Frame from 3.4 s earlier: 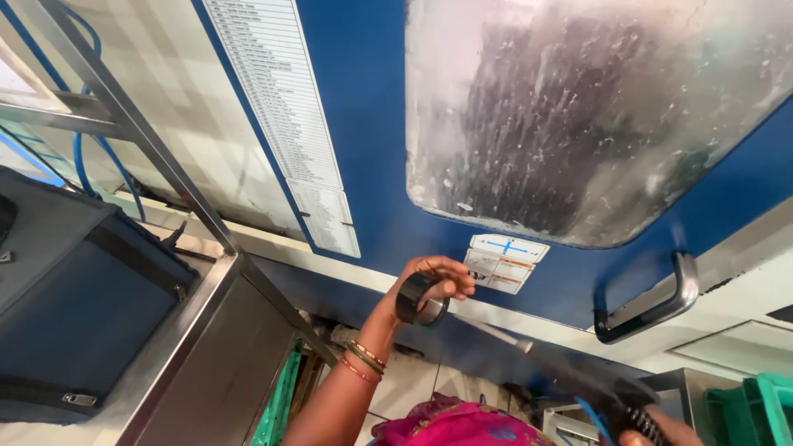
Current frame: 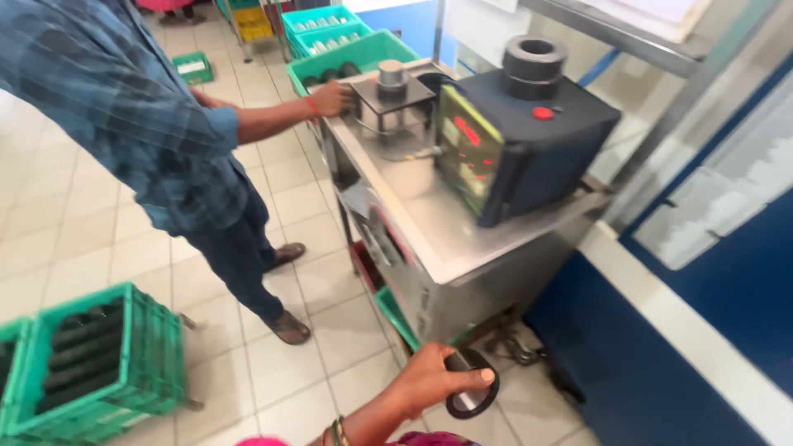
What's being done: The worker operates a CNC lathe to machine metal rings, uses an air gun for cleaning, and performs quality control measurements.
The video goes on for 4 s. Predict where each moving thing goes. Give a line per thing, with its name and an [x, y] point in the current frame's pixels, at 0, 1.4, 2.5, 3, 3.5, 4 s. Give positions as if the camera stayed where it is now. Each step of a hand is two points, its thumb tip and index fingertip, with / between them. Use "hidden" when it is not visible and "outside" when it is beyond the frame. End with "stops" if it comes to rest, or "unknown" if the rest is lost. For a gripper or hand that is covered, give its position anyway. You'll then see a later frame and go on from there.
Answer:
black metal ring with shiny bore: [471, 384] [421, 187] [391, 59] [387, 62] [379, 70] [382, 73]
left hand: [485, 379]/[474, 382] [359, 137]/[366, 149] [371, 81]/[377, 75] [370, 81]/[377, 78] [370, 83]/[378, 81] [373, 86]/[381, 85]

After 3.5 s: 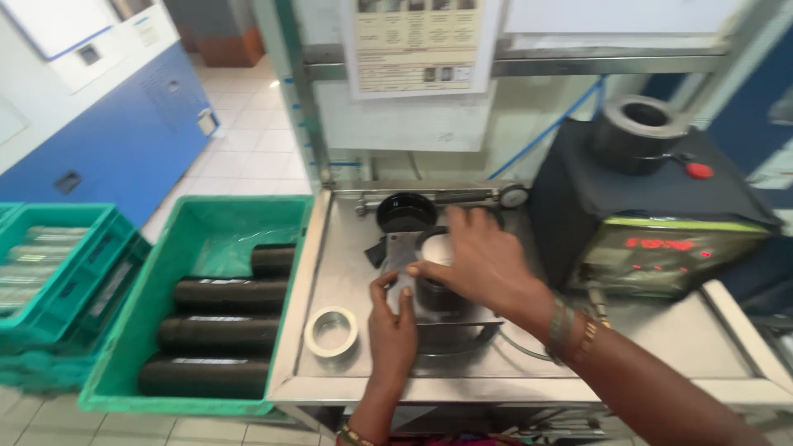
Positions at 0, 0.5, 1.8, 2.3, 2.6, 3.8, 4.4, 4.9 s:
black metal ring with shiny bore: [440, 266] [442, 266] [291, 240] [282, 245] [301, 244] [294, 235] [235, 239] [258, 259]
small black abrasive cloth piece: [375, 254] [375, 254] [375, 254] [367, 254] [363, 254] [329, 234] [371, 261] [371, 261]
left hand: [405, 290]/[393, 276] [407, 289]/[394, 276] [306, 239]/[316, 216] [265, 228]/[282, 231] [290, 221]/[307, 228] [275, 216]/[312, 224] [242, 249]/[238, 230] [266, 257]/[261, 248]
right hand: [414, 272]/[453, 213] [432, 285]/[433, 215] [344, 197]/[350, 190] [384, 255]/[387, 255] [368, 252]/[374, 250] [315, 239]/[306, 218] [328, 238]/[327, 221] [597, 403]/[602, 389]

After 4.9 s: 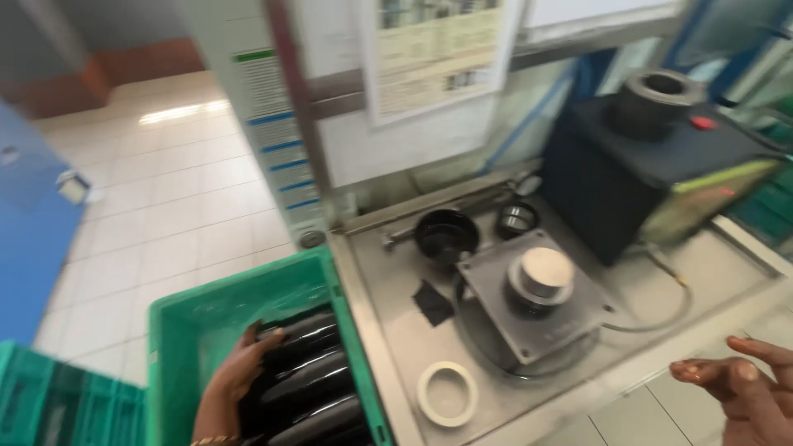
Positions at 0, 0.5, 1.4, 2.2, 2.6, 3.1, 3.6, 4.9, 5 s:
black air gun with blue hose: hidden outside outside outside outside outside outside [668, 86] [692, 64]
blue sliding lathe door with window: [731, 37] [731, 37] [731, 37] [731, 37] [731, 37] [731, 37] outside [608, 58] [632, 38]
right hand: [740, 360]/[732, 345] outside outside outside outside outside outside outside outside

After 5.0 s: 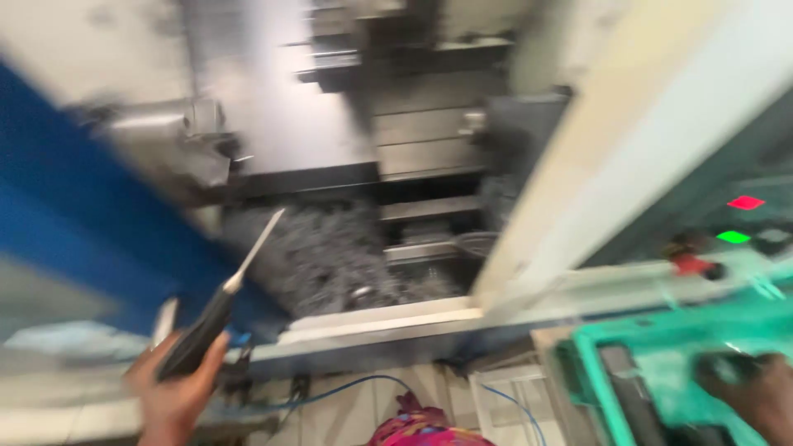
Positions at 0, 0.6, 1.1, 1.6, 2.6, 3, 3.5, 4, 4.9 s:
black air gun with blue hose: [198, 334] [80, 335] outside [208, 289] [209, 215] [225, 227] [280, 193] [260, 192] [286, 183]
blue sliding lathe door with window: [87, 254] outside outside stops
black metal ring blank: [721, 369] [554, 323] [387, 277] [307, 181] [245, 109] [243, 107] [323, 125] [314, 138] [347, 148]
black metal ring with shiny bore: [227, 149] [227, 149] [227, 149] [227, 149] [237, 157] [238, 155] [302, 172] [307, 178] [336, 185]
left hand: [222, 340]/[206, 335] [111, 338]/[97, 336] outside [234, 314]/[237, 307] [236, 234]/[225, 244] [256, 253]/[242, 252] [299, 212]/[287, 225] [290, 215]/[260, 219] [309, 222]/[287, 205]

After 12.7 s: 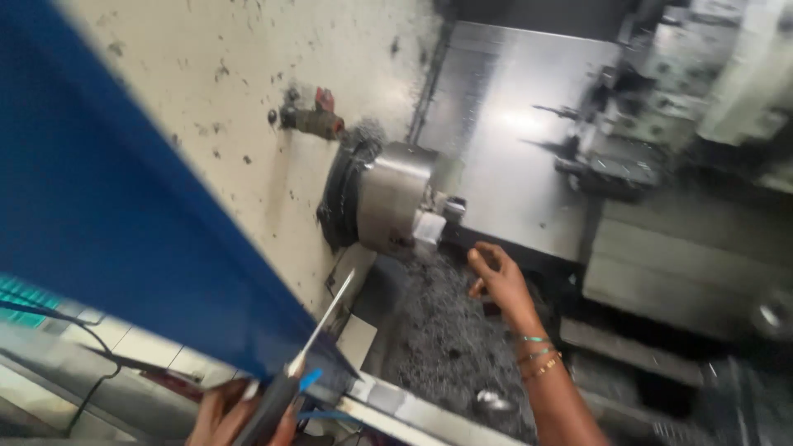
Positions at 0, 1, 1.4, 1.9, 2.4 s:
black air gun with blue hose: hidden [282, 332] [266, 349] [322, 391] [374, 424]
blue sliding lathe door with window: [111, 235] [274, 272] [235, 272] [235, 282] [166, 297]
right hand: [471, 255]/[476, 249] outside outside outside outside

